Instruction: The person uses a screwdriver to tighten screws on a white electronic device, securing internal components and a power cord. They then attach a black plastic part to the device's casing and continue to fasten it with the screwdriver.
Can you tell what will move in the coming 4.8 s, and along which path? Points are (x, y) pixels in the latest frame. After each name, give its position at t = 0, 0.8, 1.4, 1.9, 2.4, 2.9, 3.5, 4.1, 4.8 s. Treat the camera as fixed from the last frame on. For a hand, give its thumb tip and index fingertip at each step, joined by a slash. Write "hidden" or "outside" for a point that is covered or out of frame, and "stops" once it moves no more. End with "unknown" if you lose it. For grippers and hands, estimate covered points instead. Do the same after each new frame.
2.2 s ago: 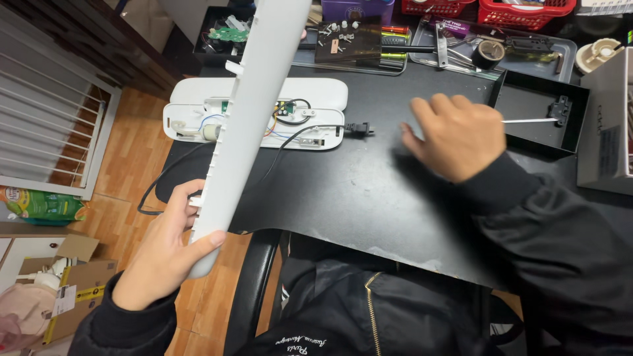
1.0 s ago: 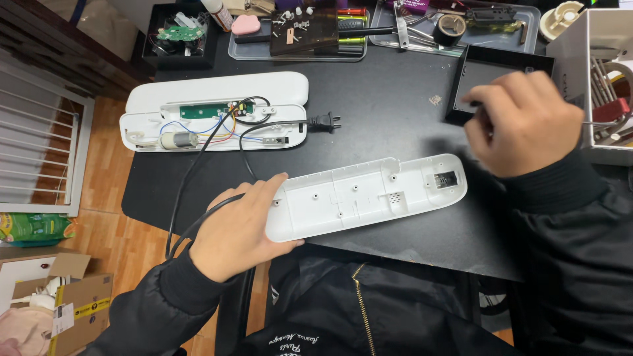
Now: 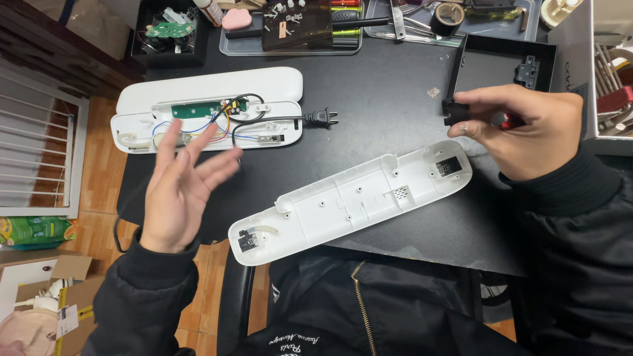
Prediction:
white plastic casing shell: (351, 203) (381, 197) (392, 194) (391, 195) (389, 195) (389, 196) (383, 200) (355, 205) (361, 215)
red-handled screwdriver: (507, 121) (494, 125) (495, 127) (487, 134) (485, 134) (484, 139) (521, 129) (492, 145) (483, 138)
black plastic bracket: (455, 112) (447, 114) (452, 108) (443, 115) (447, 118) (445, 121) (468, 114) (444, 139) (441, 131)
left hand: (185, 151)/(180, 119) (361, 177)/(380, 165) (390, 172)/(401, 170) (389, 172)/(399, 169) (388, 172)/(400, 170) (388, 172)/(402, 164) (368, 172)/(376, 174) (378, 170)/(390, 147) (368, 157)/(393, 133)
right hand: (445, 129)/(463, 102) (443, 120)/(447, 106) (450, 111)/(453, 101) (458, 105)/(445, 104) (463, 104)/(447, 103) (458, 111)/(443, 106) (484, 106)/(471, 99) (455, 138)/(443, 135) (457, 122)/(445, 114)

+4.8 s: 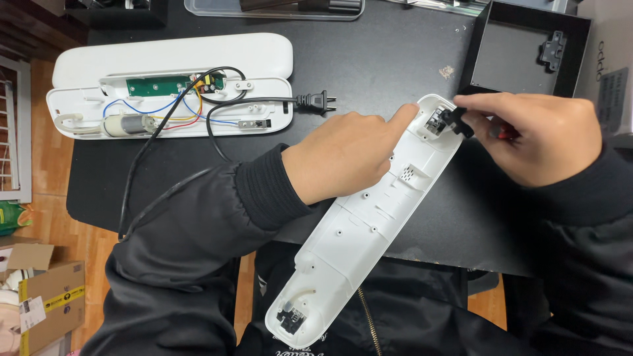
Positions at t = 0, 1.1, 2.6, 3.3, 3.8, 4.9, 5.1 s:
red-handled screwdriver: (504, 132) (485, 133) (490, 140) (523, 124) (522, 131) (518, 139) (515, 140)
black plastic bracket: (455, 121) (442, 120) (445, 127) (448, 120) (446, 123) (449, 113) (450, 116)
left hand: (371, 151)/(402, 123) (422, 142)/(428, 104) (416, 143)/(427, 108) (432, 122)/(433, 113) (421, 110)/(441, 111) (442, 124)/(428, 120) (442, 124)/(426, 124)
right hand: (475, 111)/(463, 101) (461, 109)/(451, 106) (452, 125)/(453, 121) (468, 115)/(473, 106) (454, 136)/(468, 117) (459, 129)/(467, 108) (449, 142)/(464, 110)

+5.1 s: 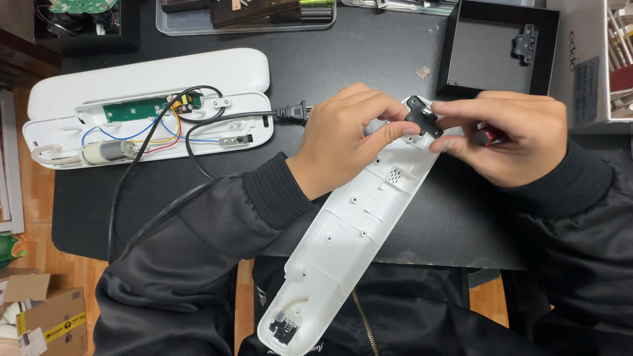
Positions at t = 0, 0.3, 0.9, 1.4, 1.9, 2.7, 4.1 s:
red-handled screwdriver: (489, 136) (486, 131) (465, 139) (461, 143) (469, 147) (475, 141) (572, 111)
left hand: (415, 127)/(401, 127) (409, 121)/(405, 114) (388, 125)/(412, 121) (384, 127)/(411, 119) (393, 139)/(410, 122) (401, 131)/(406, 128) (391, 127)/(413, 129)
right hand: (426, 143)/(437, 110) (435, 123)/(441, 115) (435, 125)/(434, 127) (435, 126)/(432, 126) (437, 132)/(433, 125) (439, 120)/(436, 117) (468, 110)/(437, 107)

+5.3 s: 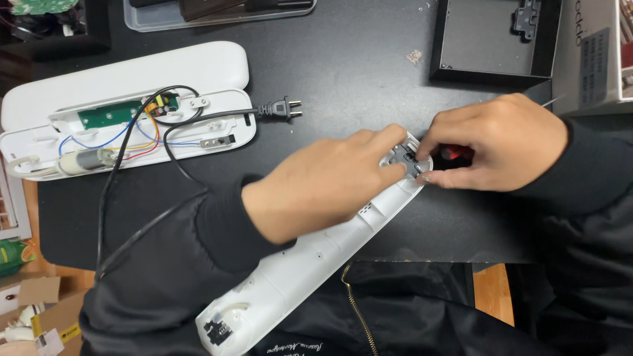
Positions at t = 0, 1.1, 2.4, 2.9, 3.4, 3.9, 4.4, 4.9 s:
red-handled screwdriver: (455, 153) (454, 154) (449, 154) (449, 153) (450, 149) (445, 156) (443, 151) (443, 165)
left hand: (357, 175)/(390, 171) (383, 195)/(400, 169) (376, 198)/(387, 169) (373, 186)/(375, 179) (370, 184)/(373, 175) (369, 178)/(370, 179) (370, 177)/(367, 180) (367, 177)/(368, 193)
right hand: (426, 178)/(424, 159) (423, 156)/(407, 144) (411, 166)/(407, 148) (414, 157)/(415, 156) (418, 169)/(412, 151) (413, 167)/(414, 144) (403, 168)/(416, 141) (407, 158)/(416, 153)

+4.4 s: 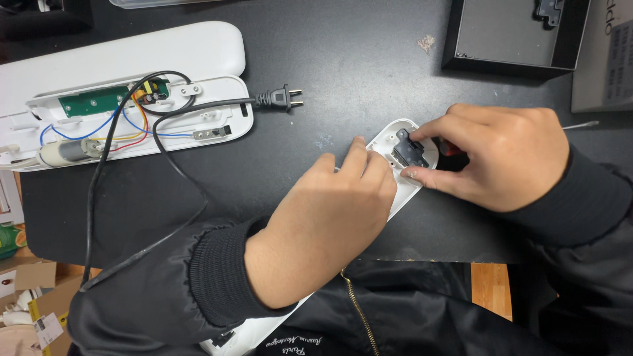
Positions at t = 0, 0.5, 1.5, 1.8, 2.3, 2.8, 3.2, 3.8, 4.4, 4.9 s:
white plastic casing shell: (322, 242) (320, 241) (306, 248) (305, 249) (303, 247) (306, 246) (301, 251) (306, 247) (306, 247) (312, 243)
red-handled screwdriver: (451, 148) (452, 166) outside outside outside outside (628, 61) (524, 133) (518, 137) (473, 155)
black plastic bracket: (409, 149) (409, 148) (458, 32) outside stops
black plastic bracket: (549, 11) (549, 11) (549, 11) (549, 11) (529, 22) (509, 33) (491, 43) (419, 115) (426, 119) (410, 138)
left hand: (373, 177)/(369, 179) (370, 176)/(370, 193) (351, 187)/(356, 202) (345, 189)/(355, 205) (351, 186)/(357, 199) (352, 183)/(359, 199) (364, 174)/(368, 191) (411, 120)/(404, 114) (380, 112)/(405, 129) (368, 103)/(394, 120)
right hand: (407, 166)/(422, 137) (413, 156)/(423, 152) unknown

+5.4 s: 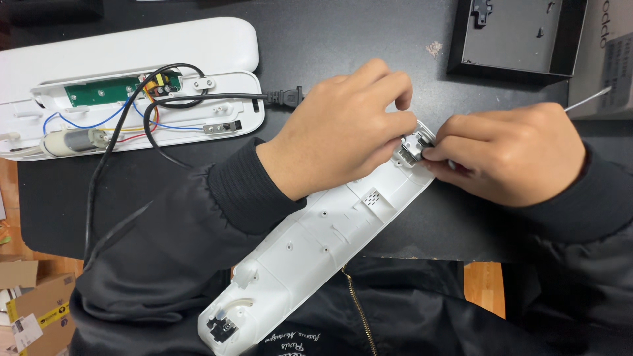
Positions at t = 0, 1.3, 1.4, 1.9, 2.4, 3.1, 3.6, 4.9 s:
white plastic casing shell: (320, 237) (321, 237) (322, 237) (324, 237) (326, 239) (341, 241) (348, 247) (347, 245)
red-handled screwdriver: (572, 107) (564, 110) (565, 111) (484, 152) hidden hidden hidden (552, 116)
black plastic bracket: (415, 144) (422, 152) (422, 146) (414, 142) (419, 147) (426, 165) (430, 176) (416, 181)
left hand: (394, 131)/(390, 133) (399, 152)/(389, 173) (408, 161)/(394, 174) (414, 184)/(420, 157) (428, 233)/(430, 157) (417, 210)/(442, 182) (425, 216)/(429, 211) (418, 224)/(412, 221)
right hand: (420, 152)/(453, 161) (426, 157)/(443, 158) (427, 157)/(446, 156) (443, 141)/(450, 135) (553, 29)/(551, 24) (554, 32)/(542, 32) unknown

